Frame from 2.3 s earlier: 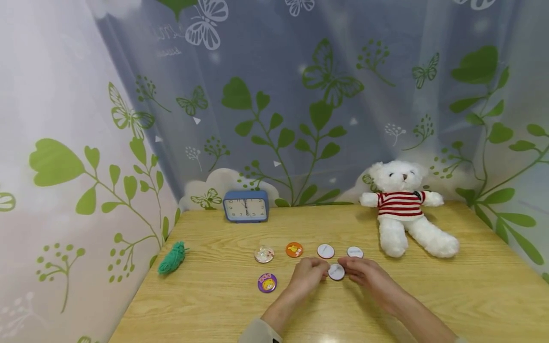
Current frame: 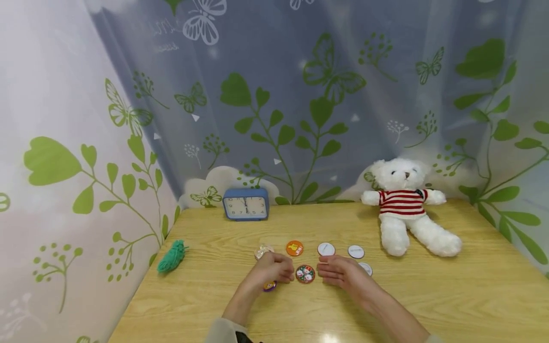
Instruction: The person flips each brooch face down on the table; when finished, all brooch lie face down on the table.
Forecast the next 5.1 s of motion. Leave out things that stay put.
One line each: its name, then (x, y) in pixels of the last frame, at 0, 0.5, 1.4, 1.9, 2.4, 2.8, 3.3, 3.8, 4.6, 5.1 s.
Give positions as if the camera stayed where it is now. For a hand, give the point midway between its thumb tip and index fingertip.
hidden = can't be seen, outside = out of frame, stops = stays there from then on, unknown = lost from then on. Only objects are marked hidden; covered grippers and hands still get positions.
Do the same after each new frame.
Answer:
left hand: (292, 260) (296, 263) (302, 269) (302, 263) (301, 260) (303, 257) (299, 260) stops
right hand: (321, 255) (317, 257) (313, 260) (313, 260) (313, 258) (313, 257) (309, 262) (308, 261) (311, 255) (311, 255)

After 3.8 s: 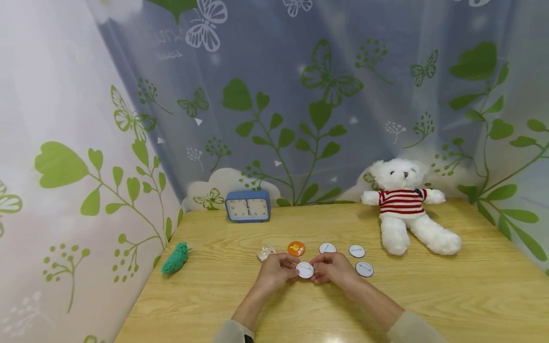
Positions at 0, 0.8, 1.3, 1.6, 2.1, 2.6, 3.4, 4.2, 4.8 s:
left hand: (298, 264) (297, 261) (297, 260) (292, 254) (288, 247) (290, 246) (294, 249) (294, 245) (294, 239)
right hand: (309, 261) (312, 254) (313, 254) (315, 247) (311, 239) (307, 236) (304, 237) stops

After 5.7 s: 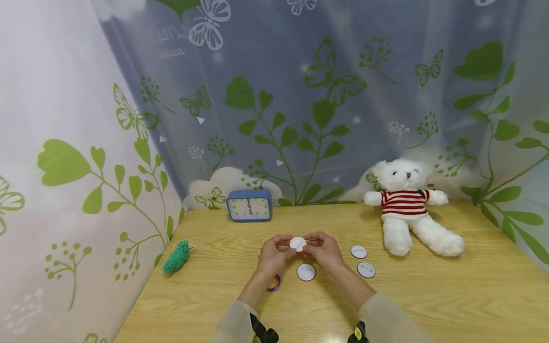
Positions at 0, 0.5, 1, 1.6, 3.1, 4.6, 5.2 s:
left hand: (294, 241) (291, 243) (289, 245) (291, 246) (270, 240) (262, 246) (266, 246)
right hand: (302, 239) (303, 238) (304, 238) (303, 241) (296, 237) (280, 243) (277, 246)

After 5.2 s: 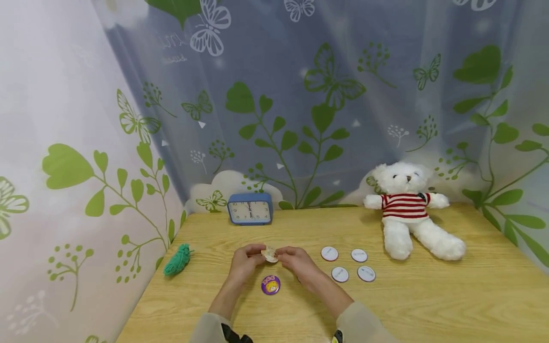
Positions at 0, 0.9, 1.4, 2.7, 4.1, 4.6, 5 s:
left hand: (266, 248) (262, 246) (262, 246) (260, 250) (258, 251) (257, 252) (255, 256)

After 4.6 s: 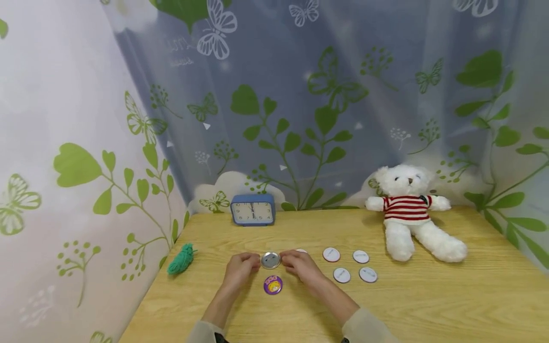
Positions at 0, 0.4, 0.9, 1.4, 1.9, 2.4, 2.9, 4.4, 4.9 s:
purple and yellow brooch with white back: (273, 285) (273, 285) (273, 285) (273, 285) (271, 282) (269, 277) (271, 274) (271, 276) (269, 278)
left hand: (260, 252) (257, 256) (262, 268) (263, 275) (265, 275) (268, 277) (270, 268) (267, 267) (265, 271)
right hand: (282, 251) (284, 252) (285, 260) (285, 267) stops

